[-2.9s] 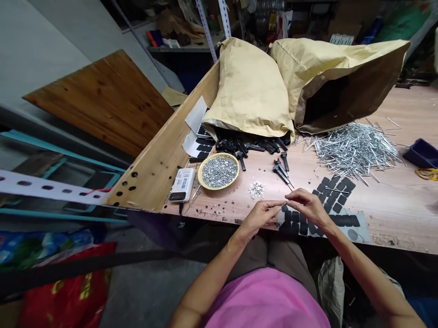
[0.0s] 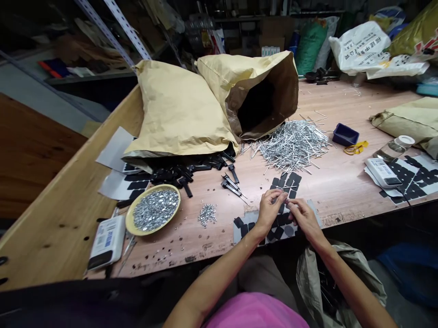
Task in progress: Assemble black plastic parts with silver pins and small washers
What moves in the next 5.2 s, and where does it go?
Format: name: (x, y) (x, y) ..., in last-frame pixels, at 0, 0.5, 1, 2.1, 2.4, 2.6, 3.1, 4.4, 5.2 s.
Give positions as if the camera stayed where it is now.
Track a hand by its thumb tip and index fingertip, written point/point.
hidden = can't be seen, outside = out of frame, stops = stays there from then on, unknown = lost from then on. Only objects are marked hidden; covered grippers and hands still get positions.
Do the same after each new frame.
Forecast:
black plastic part with silver pin: (290, 203) (307, 183) (307, 178) (294, 200) (299, 199) (303, 198) hidden hidden hidden
black plastic part with silver pin: (231, 189) (231, 189) (231, 189) (231, 189) (231, 189) (231, 189) (230, 190) (206, 213) (229, 227)
left hand: (285, 194)/(286, 194) (282, 186)/(284, 188) (283, 182)/(285, 184) (241, 188)/(244, 186) (234, 191)/(238, 188) (235, 194)/(239, 191) (240, 195)/(242, 198) (204, 214)/(216, 205) (228, 235)/(243, 223)
right hand: (290, 201)/(285, 200) (303, 182)/(301, 184) (304, 179)/(303, 183) (293, 201)/(293, 206) unknown

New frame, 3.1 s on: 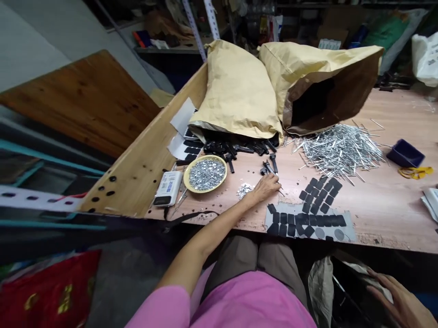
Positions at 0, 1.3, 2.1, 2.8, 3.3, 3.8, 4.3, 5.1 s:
black plastic part with silver pin: (268, 179) (246, 192) (274, 214) (284, 216) (287, 217) (288, 214) (293, 212) (337, 192)
left hand: (277, 187)/(277, 190) (254, 194)/(259, 189) (276, 219)/(284, 213) (280, 219)/(288, 214) (283, 219)/(291, 215) (285, 215)/(292, 215) (293, 203)/(291, 204) (276, 181)/(280, 181)
right hand: (367, 285)/(361, 273) (255, 187)/(261, 186) (283, 212)/(279, 213) (291, 214)/(286, 216) (294, 213)/(290, 219) (295, 209)/(290, 211) (295, 213)/(290, 212) (331, 190)/(329, 193)

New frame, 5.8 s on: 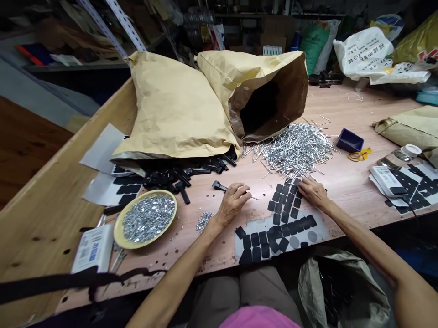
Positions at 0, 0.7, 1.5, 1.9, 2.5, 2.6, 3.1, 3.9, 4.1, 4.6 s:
black plastic part with silver pin: (303, 185) (294, 202) (296, 199) (293, 207) hidden hidden hidden hidden hidden hidden
black plastic part with silver pin: (241, 194) (242, 210) (230, 241) (232, 239) (207, 250) (207, 249) (182, 260) (201, 240) (207, 239) (215, 243)
left hand: (245, 197)/(250, 198) (248, 206)/(250, 206) (235, 238)/(238, 237) (238, 239)/(243, 235) (213, 248)/(221, 240) (212, 245)/(220, 239) (189, 254)/(198, 246) (203, 238)/(212, 228) (209, 239)/(217, 229) (216, 246)/(226, 231)
right hand: (295, 195)/(296, 200) (289, 203)/(292, 208) (293, 199)/(293, 204) (288, 206)/(290, 211) (342, 278)/(340, 264) (324, 264)/(321, 251) (214, 211)/(217, 213) (206, 228)/(211, 224) (211, 230)/(218, 223) (222, 239)/(218, 238)

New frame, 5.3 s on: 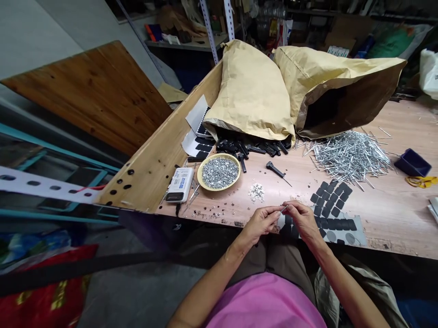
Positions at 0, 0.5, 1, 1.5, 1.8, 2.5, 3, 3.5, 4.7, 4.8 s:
black plastic part with silver pin: (279, 210) (281, 213) (285, 215) (287, 215) (288, 214) (289, 210) (295, 204) (310, 212) (348, 195) (335, 210)
black plastic part with silver pin: (275, 169) (275, 169) (275, 169) (275, 169) (275, 169) (275, 169) (275, 169) (275, 169) (296, 184) (299, 189)
left hand: (283, 211)/(287, 208) (285, 215)/(289, 213) (285, 218)/(289, 220) (288, 217)/(290, 219) (287, 216)/(290, 216) (289, 211)/(293, 215) (294, 204)/(295, 208) (311, 204)/(312, 205) (310, 185)/(312, 187) (315, 188)/(317, 189)
right hand: (287, 205)/(281, 204) (289, 212)/(286, 212) (295, 219)/(287, 218) (294, 216)/(292, 219) (294, 209)/(294, 220) (296, 203)/(293, 210) (304, 200)/(301, 210) (311, 212)/(304, 213) (340, 202)/(336, 205) (338, 203)/(334, 206)

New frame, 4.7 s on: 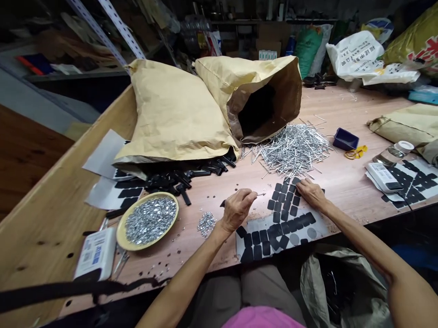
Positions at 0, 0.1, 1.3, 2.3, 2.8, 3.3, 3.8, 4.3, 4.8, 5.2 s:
black plastic part with silver pin: (301, 187) (295, 206) (348, 276) (297, 196) hidden hidden hidden hidden hidden hidden
black plastic part with silver pin: (240, 200) (242, 206) (217, 239) (222, 234) (196, 228) (182, 247) (166, 244) (185, 237) (195, 239) (200, 248)
left hand: (251, 197)/(256, 197) (255, 199)/(259, 199) (228, 232)/(230, 225) (233, 228)/(234, 223) (205, 222)/(209, 214) (192, 237)/(201, 226) (179, 232)/(191, 221) (196, 232)/(209, 219) (207, 235)/(218, 218) (210, 249)/(228, 228)
right hand: (296, 196)/(295, 200) (294, 198)/(293, 202) (342, 273)/(346, 282) (294, 194)/(295, 200) (344, 281)/(342, 264) (209, 204)/(208, 204) (197, 207)/(196, 209) (201, 221)/(209, 214) (214, 227)/(212, 226) (216, 237)/(216, 233)

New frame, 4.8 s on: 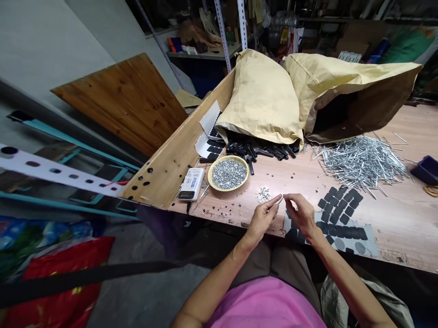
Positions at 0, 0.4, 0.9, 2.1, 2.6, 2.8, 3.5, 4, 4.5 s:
black plastic part with silver pin: (276, 202) (283, 209) (284, 218) (289, 218) (294, 220) (296, 220) (295, 213) (260, 198) (258, 202)
left hand: (281, 204)/(283, 196) (287, 214)/(291, 207) (287, 223)/(293, 221) (292, 221)/(295, 221) (296, 221)/(300, 223) (299, 221)/(303, 223) (304, 212)/(306, 215) (268, 193)/(270, 196) (265, 197)/(268, 200)
right hand: (286, 200)/(283, 199) (290, 208)/(286, 206) (293, 221)/(289, 219) (299, 219)/(295, 219) (303, 221)/(296, 221) (304, 216)/(302, 223) (316, 206)/(302, 202) (293, 233)/(287, 229) (268, 251)/(265, 257)

